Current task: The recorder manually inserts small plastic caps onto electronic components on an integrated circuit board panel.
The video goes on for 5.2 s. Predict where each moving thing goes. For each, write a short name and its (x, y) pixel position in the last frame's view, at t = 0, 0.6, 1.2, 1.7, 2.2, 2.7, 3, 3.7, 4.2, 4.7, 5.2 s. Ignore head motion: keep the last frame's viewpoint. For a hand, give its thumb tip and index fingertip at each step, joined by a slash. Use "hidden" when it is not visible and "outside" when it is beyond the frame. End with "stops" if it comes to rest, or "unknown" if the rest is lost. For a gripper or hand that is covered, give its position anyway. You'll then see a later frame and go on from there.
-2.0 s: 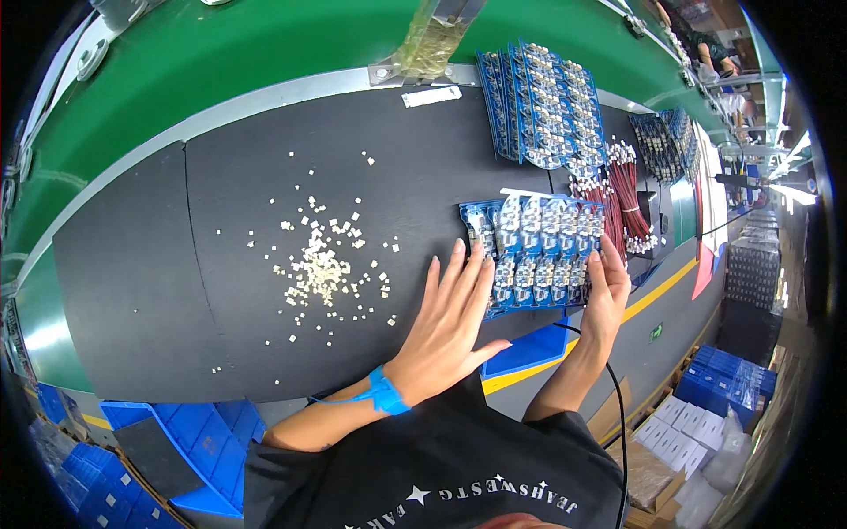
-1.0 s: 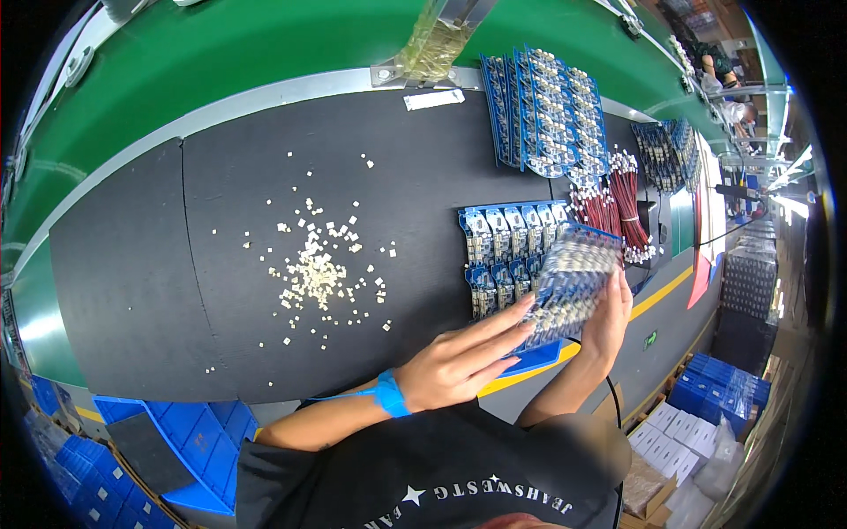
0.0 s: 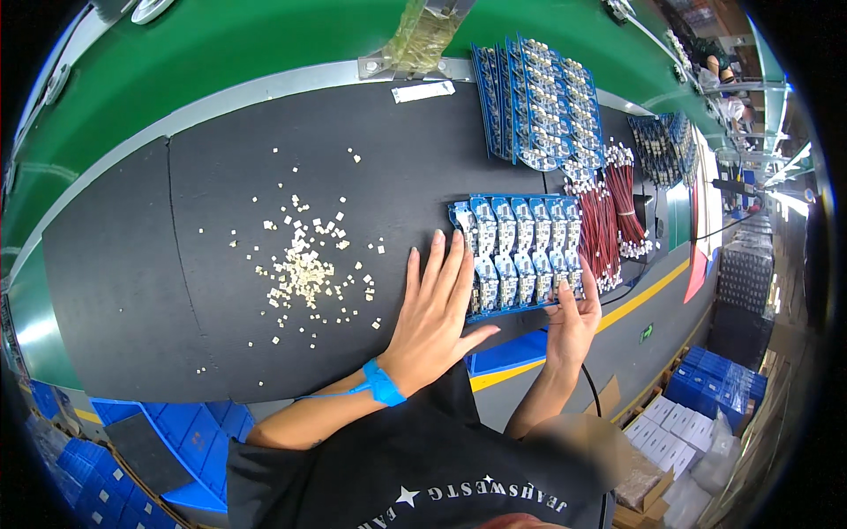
blue circuit board panel: (557, 107) (557, 107) (557, 107) (507, 221) (261, 284) (297, 343) (279, 330) (238, 308) (258, 310) (248, 301) (299, 309)
left hand: (494, 333)/(469, 249) (490, 327)/(490, 273) (470, 339)/(480, 295) (300, 359)/(255, 232) (283, 338)/(256, 293) (293, 347)/(274, 333) (291, 339)/(276, 321) (264, 328)/(239, 312) (272, 327)/(261, 316) (262, 318)/(257, 315) (289, 319)/(280, 306)
right hand: (565, 284)/(580, 260) (567, 276)/(576, 257) (573, 141)/(611, 140) (636, 207)/(684, 131) (385, 277)/(396, 276) (338, 289)/(347, 297) (317, 283)/(323, 277) (299, 278)/(303, 275) (308, 275)/(311, 276) (301, 285)/(302, 281) (314, 278)/(309, 279)

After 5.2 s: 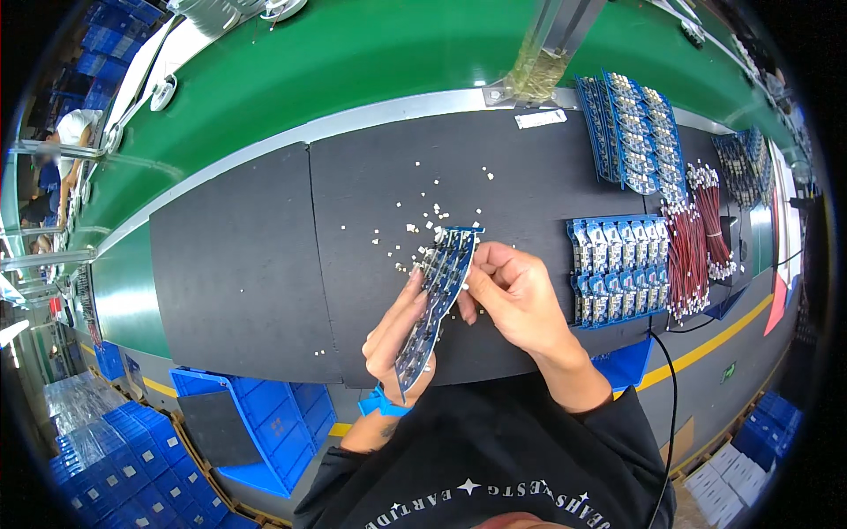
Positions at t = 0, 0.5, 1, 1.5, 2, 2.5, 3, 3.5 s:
blue circuit board panel: (435, 302) (417, 301) (350, 266) (406, 274) (408, 280) (405, 274) (412, 274) (415, 271)
left hand: (425, 309)/(421, 296) (416, 312)/(413, 295) (383, 294)/(345, 266) (417, 325)/(395, 286) (424, 322)/(411, 291) (420, 322)/(412, 292) (420, 320)/(411, 286) (430, 321)/(420, 289)
right hand: (459, 272)/(451, 274) (457, 271)/(447, 264) (468, 277)/(465, 275) (446, 305)/(453, 307) (433, 301)/(437, 305) (422, 308)/(424, 304) (418, 313)/(419, 310) (422, 320)/(423, 309)

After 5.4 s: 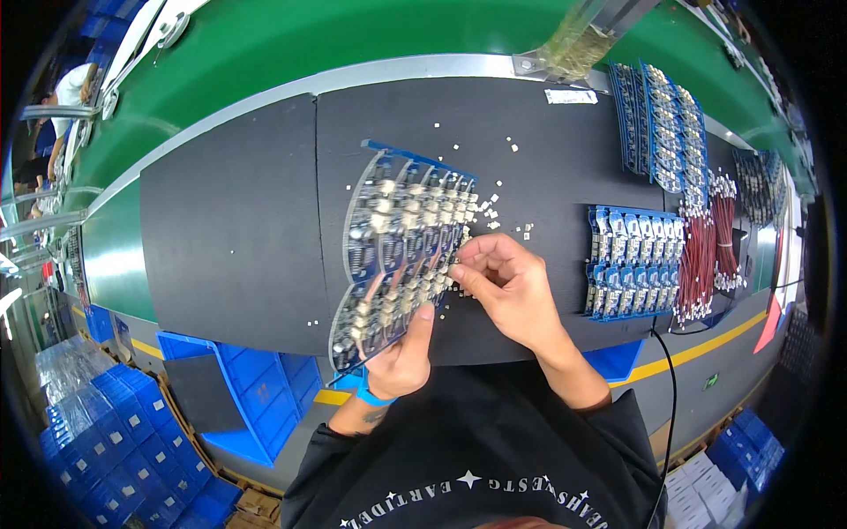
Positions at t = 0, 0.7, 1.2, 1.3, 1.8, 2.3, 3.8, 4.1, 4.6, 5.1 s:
blue circuit board panel: (400, 258) (416, 263) (419, 259) (422, 257) (429, 260) (427, 259) (428, 261) (387, 242) (399, 274) (408, 281)
left hand: (431, 310)/(407, 264) (434, 305)/(419, 270) (436, 303)/(425, 278) (433, 304)/(421, 278) (430, 298)/(426, 265) (432, 295)/(429, 260) (433, 296)/(427, 262) (413, 297)/(381, 254) (409, 317)/(380, 283) (410, 321)/(387, 302)
right hand: (457, 272)/(462, 256) (460, 277)/(471, 252) (452, 275)/(457, 250) (453, 278)/(459, 252) (446, 275)/(452, 246) (443, 291)/(447, 254) (452, 302)/(454, 261) (471, 269)/(476, 244) (471, 230)/(480, 211) (466, 236)/(476, 214)

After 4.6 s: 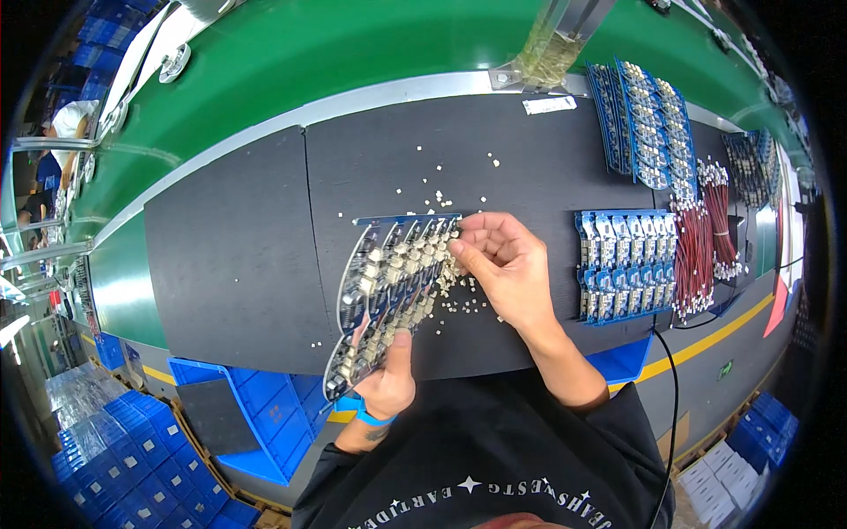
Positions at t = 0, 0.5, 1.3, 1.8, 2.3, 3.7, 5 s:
blue circuit board panel: (389, 294) (399, 299) (403, 301) (402, 303) (392, 302) (407, 311) (415, 308)
left hand: (402, 333)/(372, 303) (404, 337)/(380, 321) (402, 335)/(384, 311) (406, 335)/(385, 311) (398, 341)/(368, 324) (412, 335)/(394, 317) (417, 326)/(409, 306)
right hand: (455, 246)/(463, 227) (451, 253)/(459, 230) (457, 253)/(464, 227) (458, 247)/(465, 220) (457, 249)/(461, 224) (445, 259)/(449, 229) (448, 269)/(448, 238)

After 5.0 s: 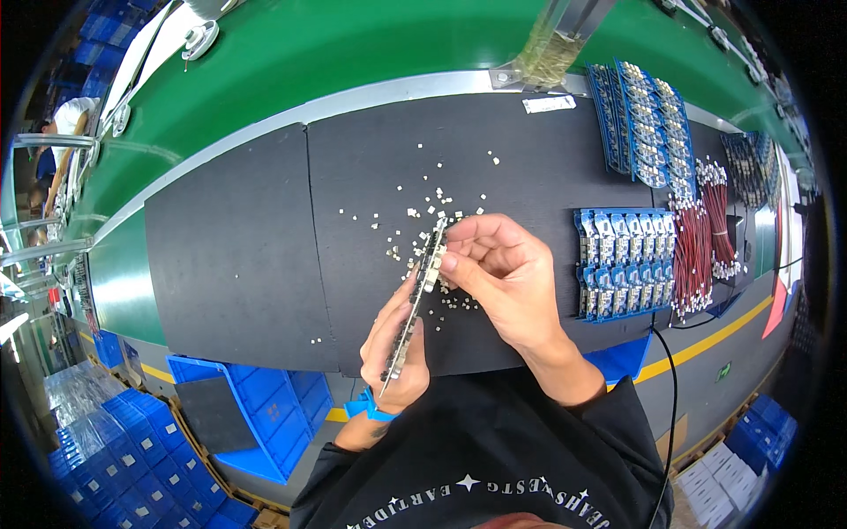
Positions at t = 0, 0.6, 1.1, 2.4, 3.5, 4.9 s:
blue circuit board panel: (416, 304) (423, 301) (426, 302) (389, 285) (419, 298) (485, 342)
left hand: (417, 322)/(409, 301) (419, 317)/(409, 296) (423, 319)/(407, 294) (394, 327)/(363, 298) (411, 319)/(409, 302) (453, 367)/(470, 316)
right hand: (448, 264)/(449, 233) (457, 260)/(461, 223) (463, 267)/(460, 232) (472, 240)/(470, 220) (489, 258)/(497, 221) (579, 317)/(572, 282)

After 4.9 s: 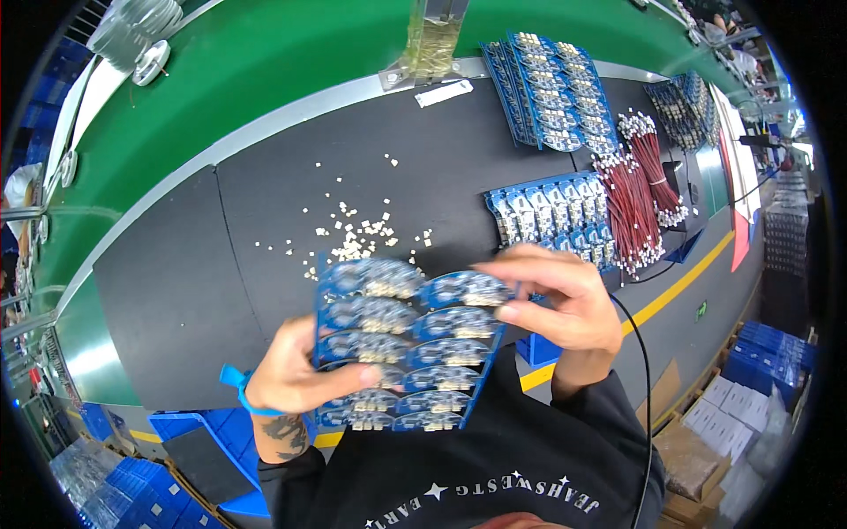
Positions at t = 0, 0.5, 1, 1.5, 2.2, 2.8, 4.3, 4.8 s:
blue circuit board panel: (408, 346) (568, 244) (561, 239) stops
blue circuit board panel: (565, 95) (565, 95) (565, 95) (565, 95) (565, 95) (587, 85) (335, 321) (329, 318)
left hand: (376, 377)/(384, 324) (540, 331)/(516, 241) (538, 313)/(521, 248) (531, 315)/(514, 253) (522, 316)/(505, 251) (457, 332)/(447, 284) (353, 334)/(336, 315) (341, 327)/(322, 308)
right hand: (502, 303)/(487, 270) (625, 281)/(626, 262) (610, 272)/(615, 256) (613, 271)/(622, 254) (645, 180)/(655, 170) (640, 125)/(650, 117) (369, 280)/(374, 276) (361, 270)/(365, 272)

